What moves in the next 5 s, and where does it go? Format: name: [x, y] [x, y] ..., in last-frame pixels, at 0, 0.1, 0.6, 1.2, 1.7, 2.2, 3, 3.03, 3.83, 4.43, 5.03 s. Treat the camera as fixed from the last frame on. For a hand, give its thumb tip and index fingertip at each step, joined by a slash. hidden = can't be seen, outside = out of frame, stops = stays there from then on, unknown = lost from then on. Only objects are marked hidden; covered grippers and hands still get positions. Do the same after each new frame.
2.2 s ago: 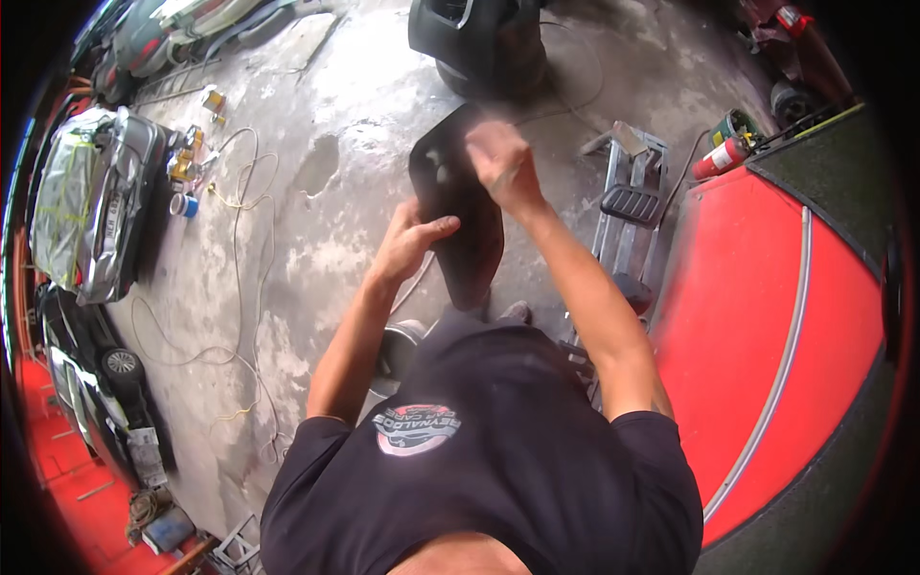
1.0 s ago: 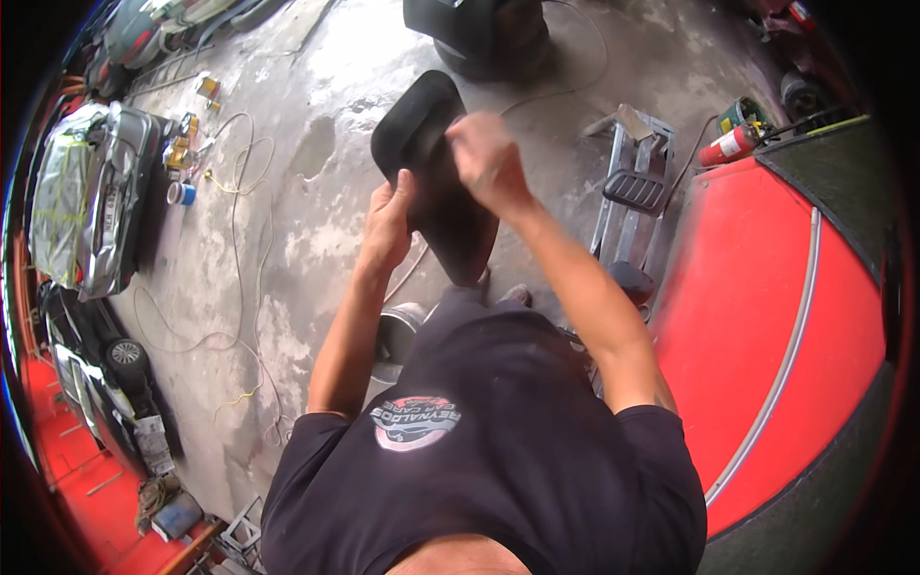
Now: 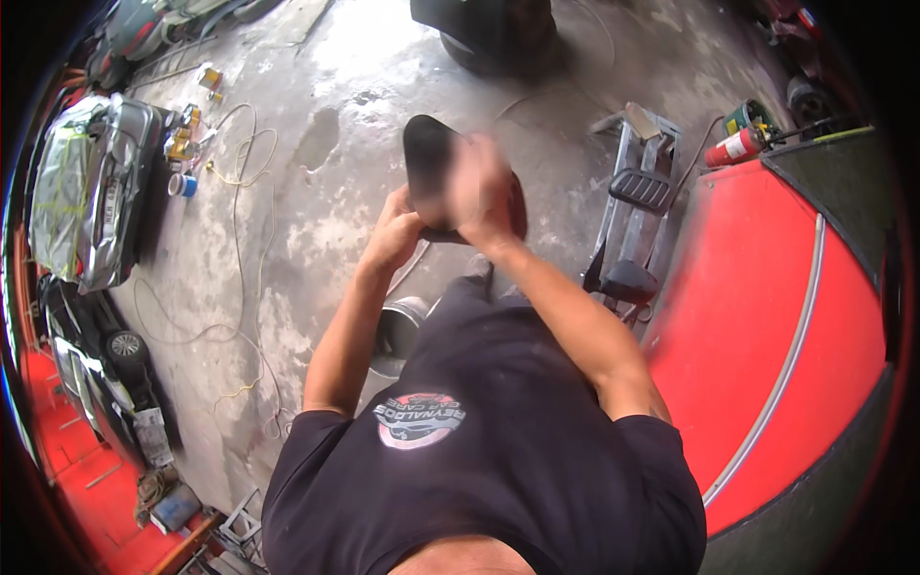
black louvered vent cover: [448, 184] [478, 185] [479, 194] [438, 195] [423, 189] [433, 208] [425, 213] [422, 213] [433, 232] [410, 212] [417, 221]
purple cloth: [463, 147] [444, 140] [421, 152] [467, 154] [523, 177] [473, 172] [435, 173] [433, 176] [480, 197] [507, 261] [495, 210]
left hand: [440, 206]/[445, 180] [437, 209]/[446, 186] [424, 223]/[425, 195] [401, 213]/[402, 191] [369, 206]/[372, 191] [374, 207]/[384, 195] [370, 203]/[382, 198] [368, 205]/[380, 199] [354, 224]/[367, 213] [343, 225]/[348, 211] [339, 226]/[347, 209]
right hand: [462, 168]/[463, 142] [424, 181]/[418, 149] [395, 195]/[386, 167] [433, 172]/[430, 157] [524, 169]/[527, 151] [481, 200]/[470, 193] [452, 191]/[446, 186] [451, 197]/[444, 192] [494, 195]/[483, 190] [513, 249]/[505, 242] [491, 196]/[495, 190]

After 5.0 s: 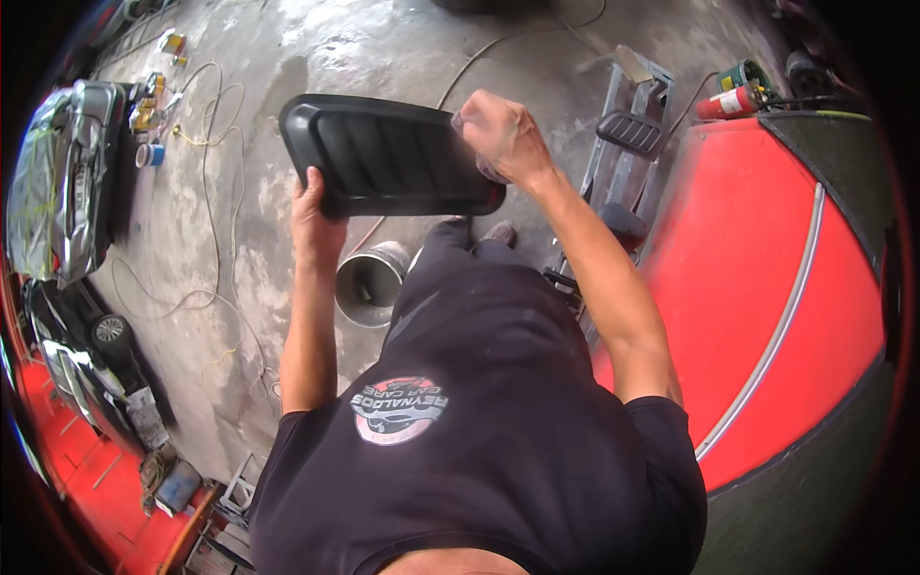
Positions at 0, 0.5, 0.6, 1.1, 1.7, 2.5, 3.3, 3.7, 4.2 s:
black louvered vent cover: [388, 158] [382, 153] [386, 147] [396, 138] [390, 133] [439, 147] [472, 153] [469, 154] [436, 141]
purple cloth: [474, 141] [492, 160] [492, 152] [488, 173] [494, 144] [400, 152] [421, 115] [435, 111] [481, 135]
left hand: [302, 169]/[310, 151] [308, 170]/[314, 153] [312, 166]/[317, 150] [339, 166]/[345, 150] [341, 161]/[350, 144] [355, 150]/[401, 141] [359, 152]/[402, 133] [400, 156]/[424, 150] [359, 155]/[369, 140]
right hand: [470, 126]/[474, 120] [484, 132]/[489, 123] [489, 121]/[497, 116] [501, 142]/[513, 142] [493, 131]/[494, 126] [423, 184]/[405, 159] [395, 151]/[383, 119] [423, 117]/[420, 98] [465, 176]/[450, 152]

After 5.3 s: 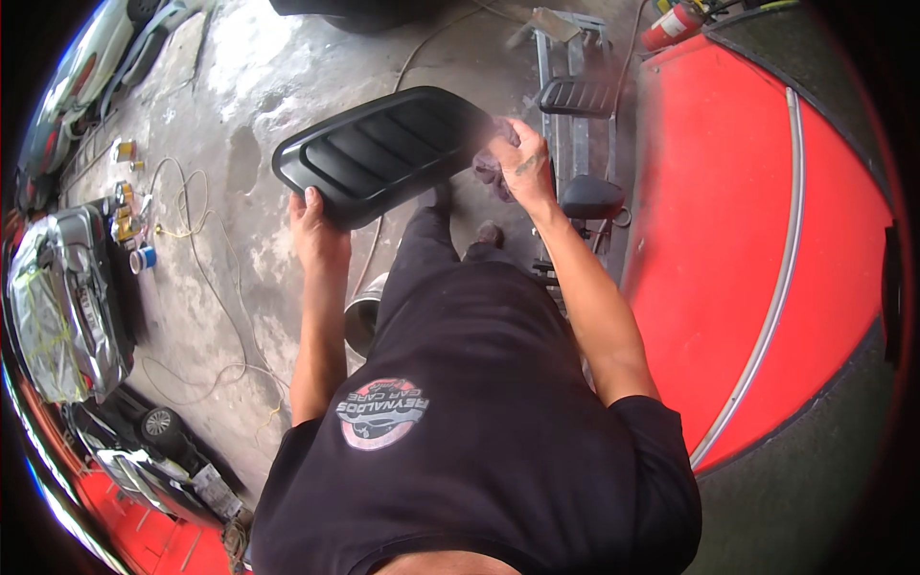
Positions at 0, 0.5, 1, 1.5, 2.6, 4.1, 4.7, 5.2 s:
black louvered vent cover: [385, 154] [378, 111] [390, 97] [476, 82] [608, 134] [572, 79] stops
black louvered vent cover: [575, 96] [575, 96] [575, 96] [575, 96] [579, 93] [415, 58] [275, 118] [241, 132]
purple cloth: [492, 162] [484, 109] [473, 119] [492, 154] [573, 176] [384, 78] [309, 81] [282, 85]
left hand: [310, 189]/[308, 172] [304, 121]/[313, 113] [327, 94]/[340, 86] [416, 73]/[424, 68] [539, 106]/[535, 101] [378, 101]/[386, 98] [283, 152]/[293, 138] [249, 169]/[262, 153]
right hand: [491, 146]/[496, 119] [489, 90]/[491, 94] [481, 101]/[481, 97] [499, 126]/[494, 121] [593, 173]/[593, 173] [385, 92]/[387, 72] [304, 102]/[308, 92] [278, 104]/[284, 90]

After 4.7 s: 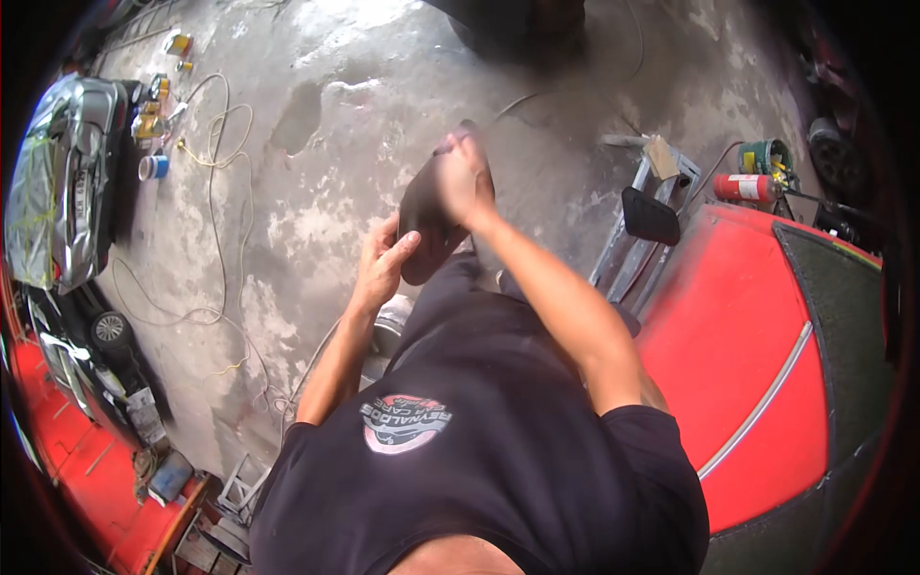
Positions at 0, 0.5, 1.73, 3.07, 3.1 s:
black louvered vent cover: [438, 211] [387, 201] [386, 198] [314, 238] [319, 236]
purple cloth: [457, 139] [426, 125] [335, 185] [391, 183] [379, 186]
left hand: [419, 235]/[425, 211] [373, 233]/[385, 208] [370, 211]/[360, 182] [295, 215]/[322, 188] [297, 213]/[327, 187]
right hand: [444, 163]/[447, 147] [414, 148]/[423, 128] [329, 234]/[317, 218] [389, 175]/[390, 168] [382, 180]/[383, 174]

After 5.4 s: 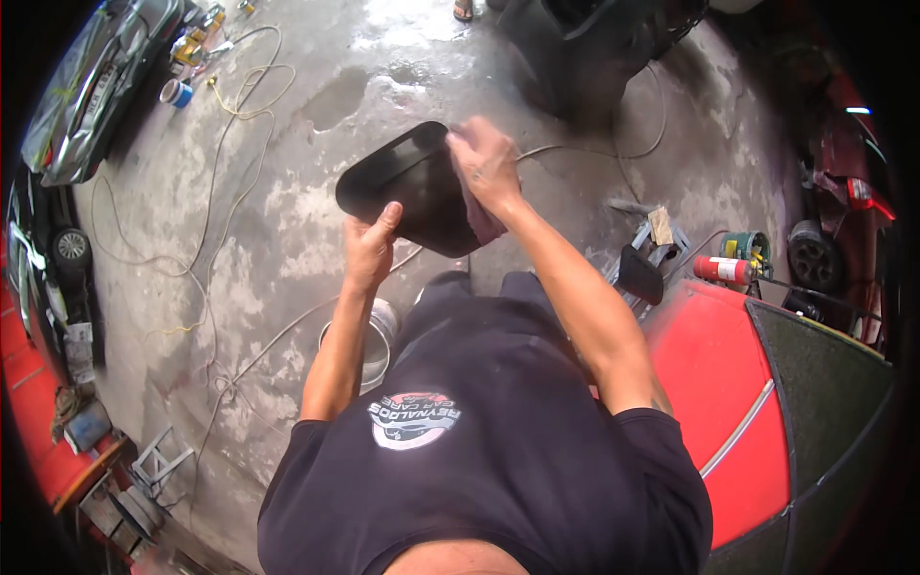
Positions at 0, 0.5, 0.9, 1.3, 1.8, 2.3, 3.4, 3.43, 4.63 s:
black louvered vent cover: [417, 190] [427, 174] [453, 204] [463, 186] [461, 201] [438, 167] [444, 176] [444, 173] [434, 168]
purple cloth: [479, 204] [494, 171] [517, 159] [500, 168] [512, 129] [498, 191] [520, 212] [524, 216] [530, 204]
left hand: [396, 203]/[388, 173] [370, 210]/[390, 173] [438, 206]/[440, 181] [442, 211]/[441, 188] [417, 220]/[418, 200] [392, 185]/[396, 172] [383, 185]/[389, 177] [384, 184]/[390, 176] [379, 177]/[389, 172]
right hand: [455, 135]/[465, 136] [484, 148]/[484, 144] [452, 172]/[449, 158] [466, 166]/[463, 146] [513, 139]/[509, 125] [496, 189]/[494, 173] [525, 184]/[518, 171] [529, 175]/[523, 161] [516, 155]/[508, 149]

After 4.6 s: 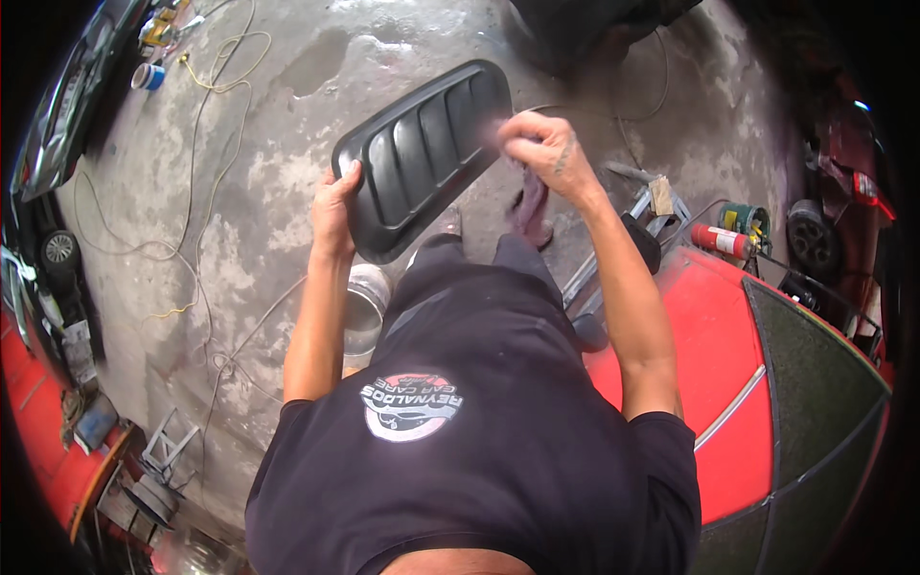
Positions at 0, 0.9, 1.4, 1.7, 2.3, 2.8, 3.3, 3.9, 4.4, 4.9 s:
black louvered vent cover: [420, 158] [453, 140] [495, 170] [570, 230] [618, 287] stops
purple cloth: [528, 194] [448, 174] [526, 286] [501, 318] [478, 321] [484, 314] [479, 312] [493, 309] [546, 291] [598, 302]
left hand: [358, 166]/[370, 158] [382, 136]/[409, 134] [443, 145]/[453, 153] [540, 208]/[541, 206] [602, 269]/[602, 269] [599, 246]/[589, 241] [604, 212]/[596, 205] [499, 299]/[491, 301] [553, 286]/[551, 281] [414, 238]/[410, 234]
right hand: [513, 139]/[503, 131] [461, 215]/[446, 192] [536, 272]/[535, 266] [514, 310]/[509, 304] [489, 319]/[482, 307] [490, 314]/[485, 302] [485, 311]/[481, 299] [503, 319]/[506, 307] [537, 298]/[553, 285] [600, 308]/[605, 294]

